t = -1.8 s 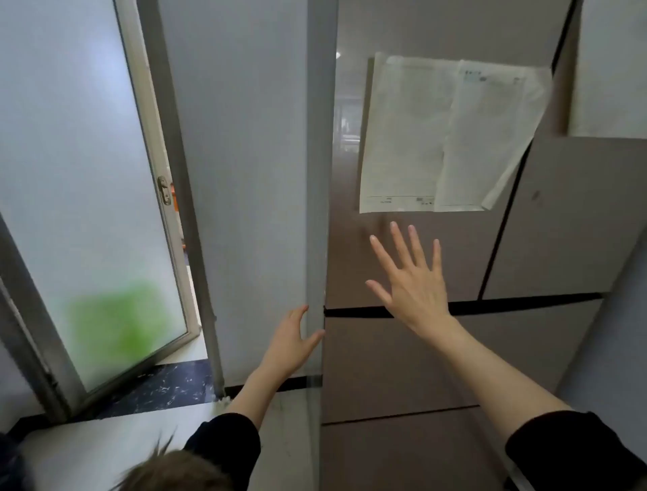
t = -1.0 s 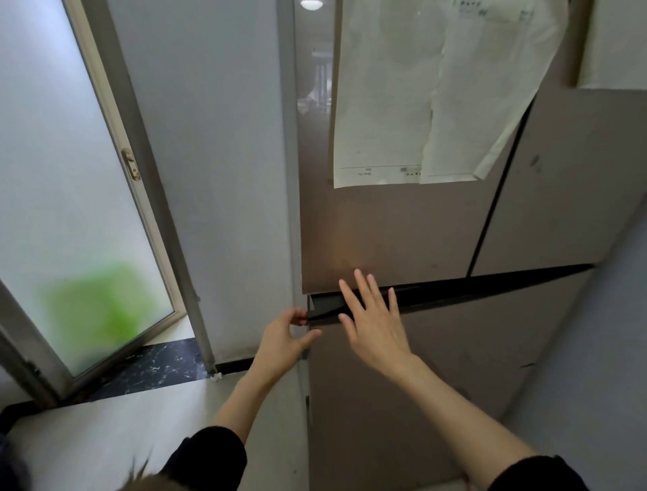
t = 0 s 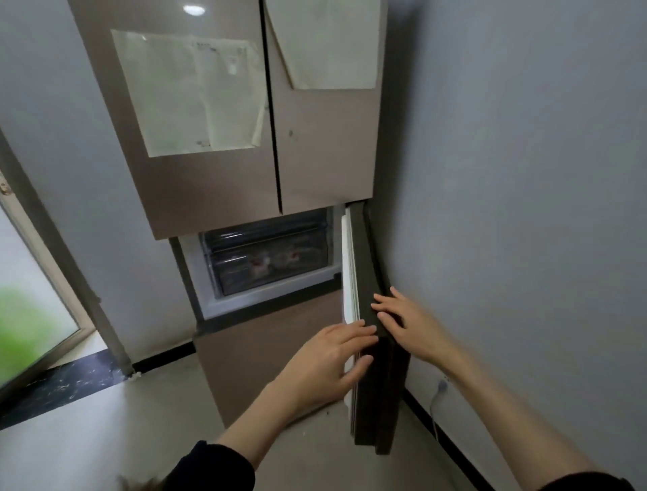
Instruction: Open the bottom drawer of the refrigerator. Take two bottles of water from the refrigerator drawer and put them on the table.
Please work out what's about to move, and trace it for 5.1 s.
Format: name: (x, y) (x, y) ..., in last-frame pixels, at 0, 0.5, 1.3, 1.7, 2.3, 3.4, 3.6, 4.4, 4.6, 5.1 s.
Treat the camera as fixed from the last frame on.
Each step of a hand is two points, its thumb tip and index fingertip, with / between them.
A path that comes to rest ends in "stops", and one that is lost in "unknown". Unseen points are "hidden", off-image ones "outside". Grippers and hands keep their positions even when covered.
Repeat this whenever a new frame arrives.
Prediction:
brown refrigerator compartment door: (369, 324) (413, 310) (411, 275) stops
clear plastic refrigerator drawer: (271, 263) (271, 263) (271, 263) (271, 263) (273, 262) (294, 276) (297, 282) stops
water bottle with red label: hidden hidden hidden hidden hidden (270, 288) (270, 288) (270, 288) (270, 288) (266, 303)
left hand: (372, 354)/(382, 331) (375, 334)/(384, 307) (259, 279)/(256, 264) (235, 266)/(240, 270) (220, 258)/(237, 257) (239, 298)/(265, 295) (241, 308)/(267, 304) (277, 266)/(279, 269) (281, 274)/(276, 273) (283, 300)/(277, 284)
right hand: (377, 310)/(368, 300) (428, 303)/(432, 284) (295, 271)/(294, 253) (311, 247)/(301, 253) (315, 238)/(298, 239) (346, 262)/(331, 271) (353, 271)/(339, 280) (316, 252)/(312, 260) (306, 265)/(304, 262) (311, 292)/(300, 285)

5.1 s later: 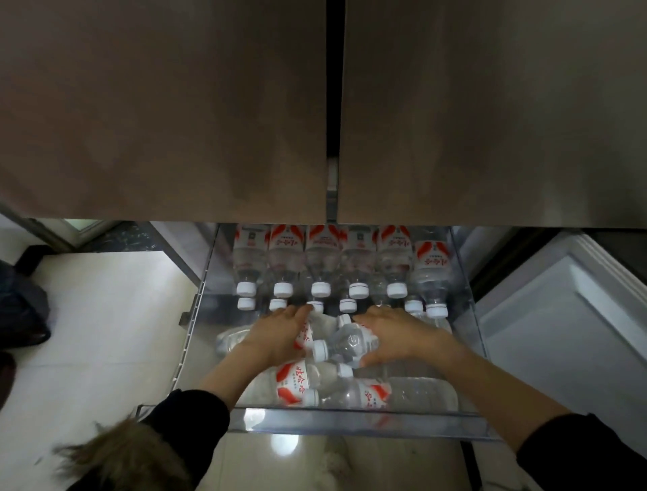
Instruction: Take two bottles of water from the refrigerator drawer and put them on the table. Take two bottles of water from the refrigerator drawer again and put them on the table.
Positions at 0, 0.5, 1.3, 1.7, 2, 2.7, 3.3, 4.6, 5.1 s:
water bottle with red label: (278, 336) (264, 323) hidden hidden hidden hidden hidden hidden hidden
water bottle with red label: (374, 341) (360, 330) hidden hidden hidden hidden hidden hidden hidden
left hand: (306, 348)/(311, 302) (283, 347)/(269, 290) unknown
right hand: (358, 363)/(350, 323) (345, 351)/(354, 291) unknown

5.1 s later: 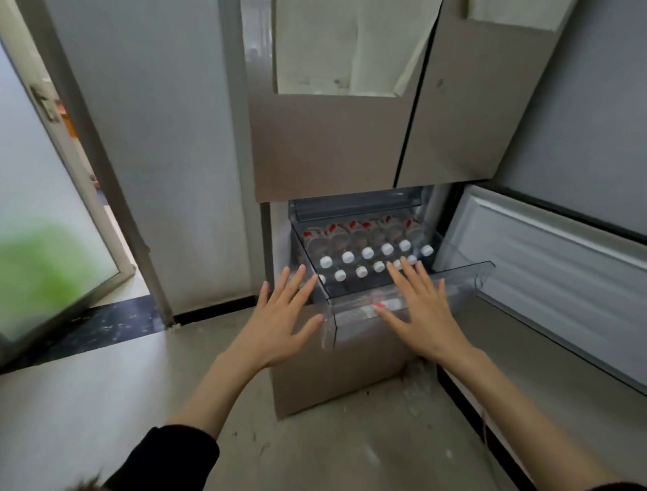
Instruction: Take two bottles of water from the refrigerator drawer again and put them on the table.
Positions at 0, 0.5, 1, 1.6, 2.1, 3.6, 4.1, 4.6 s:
water bottle with red label: hidden (377, 286) (372, 307) (358, 294) (356, 298) outside hidden hidden
water bottle with red label: hidden hidden (422, 305) (414, 291) (412, 293) outside hidden hidden
left hand: (326, 316)/(318, 269) (376, 265)/(374, 257) (392, 297)/(383, 289) (378, 278)/(365, 276) (372, 280)/(356, 278) outside unknown
right hand: (374, 304)/(387, 257) (409, 257)/(403, 255) (415, 292)/(406, 294) (405, 275)/(399, 276) (404, 287)/(404, 286) outside/(119, 475) unknown

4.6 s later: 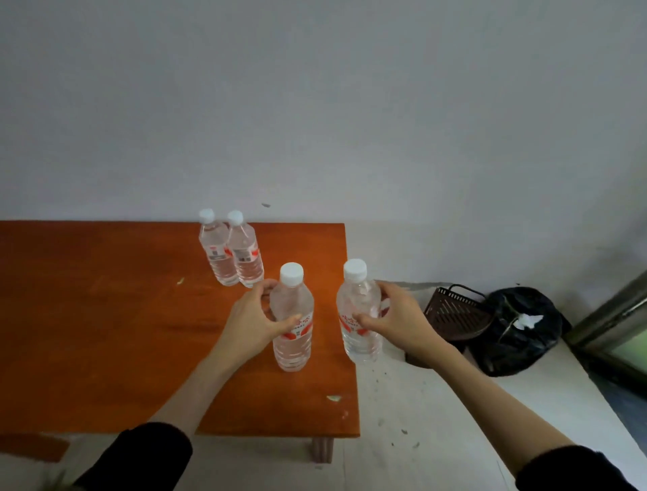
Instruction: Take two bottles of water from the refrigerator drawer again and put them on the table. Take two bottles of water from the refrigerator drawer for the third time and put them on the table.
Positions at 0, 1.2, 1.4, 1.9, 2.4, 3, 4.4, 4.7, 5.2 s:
water bottle with red label: (292, 319) (291, 250) stops
water bottle with red label: (359, 312) (318, 250) stops
left hand: (304, 316)/(281, 278) (295, 240)/(286, 211) (308, 204)/(299, 172) (571, 386)/(621, 298) unknown
right hand: (351, 315)/(362, 286) (317, 247)/(325, 224) (340, 227)/(357, 201) outside unknown

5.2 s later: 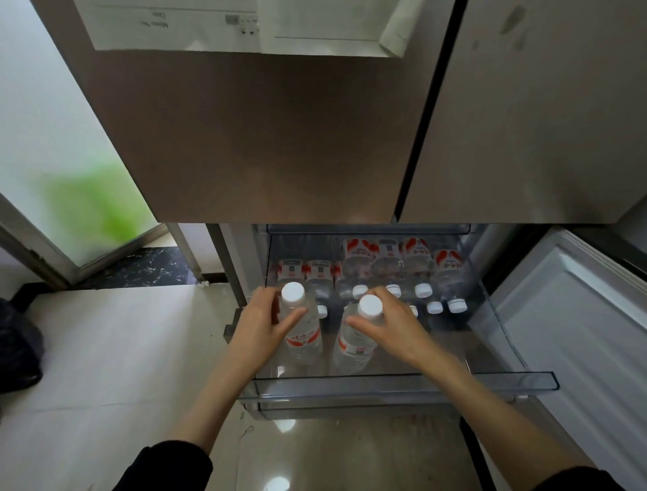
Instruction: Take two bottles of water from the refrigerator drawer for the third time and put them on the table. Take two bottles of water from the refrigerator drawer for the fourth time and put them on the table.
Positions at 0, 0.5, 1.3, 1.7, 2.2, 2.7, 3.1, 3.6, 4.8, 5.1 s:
water bottle with red label: (301, 326) (314, 319) outside hidden hidden hidden hidden hidden hidden hidden
water bottle with red label: (358, 335) (359, 325) (36, 389) hidden hidden hidden hidden hidden hidden hidden
left hand: (304, 306)/(289, 291) (316, 290)/(309, 278) outside unknown
right hand: (344, 318)/(360, 302) (356, 297)/(355, 282) outside unknown

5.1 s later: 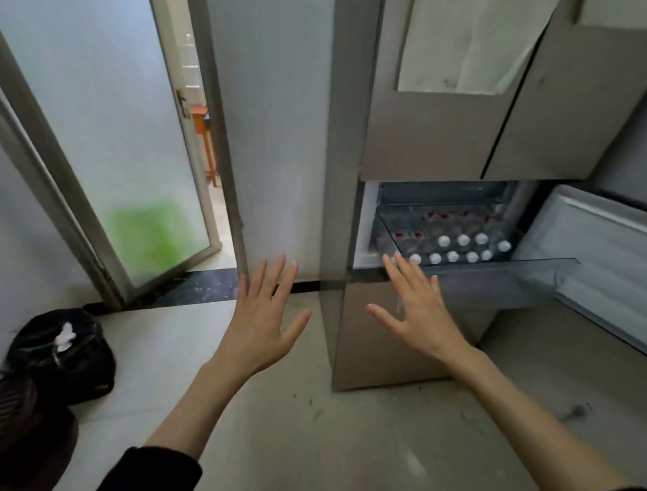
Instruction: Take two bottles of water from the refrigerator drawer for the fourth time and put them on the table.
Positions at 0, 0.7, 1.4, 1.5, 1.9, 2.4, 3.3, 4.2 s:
water bottle with red label: hidden (448, 204) (443, 215) (440, 215) (435, 208) (455, 211) (434, 230) hidden
water bottle with red label: hidden (462, 206) (453, 226) (454, 225) (474, 213) (489, 225) (423, 215) outside
left hand: (308, 309)/(295, 258) (439, 230)/(434, 215) (447, 234)/(448, 235) (442, 231)/(442, 232) (429, 219)/(414, 220) (453, 203)/(442, 200) (402, 194)/(384, 198) unknown
right hand: (368, 303)/(385, 250) (470, 231)/(476, 221) (455, 236)/(457, 241) (455, 237)/(458, 242) (479, 221)/(485, 224) (485, 203)/(494, 202) (419, 171)/(417, 172) outside

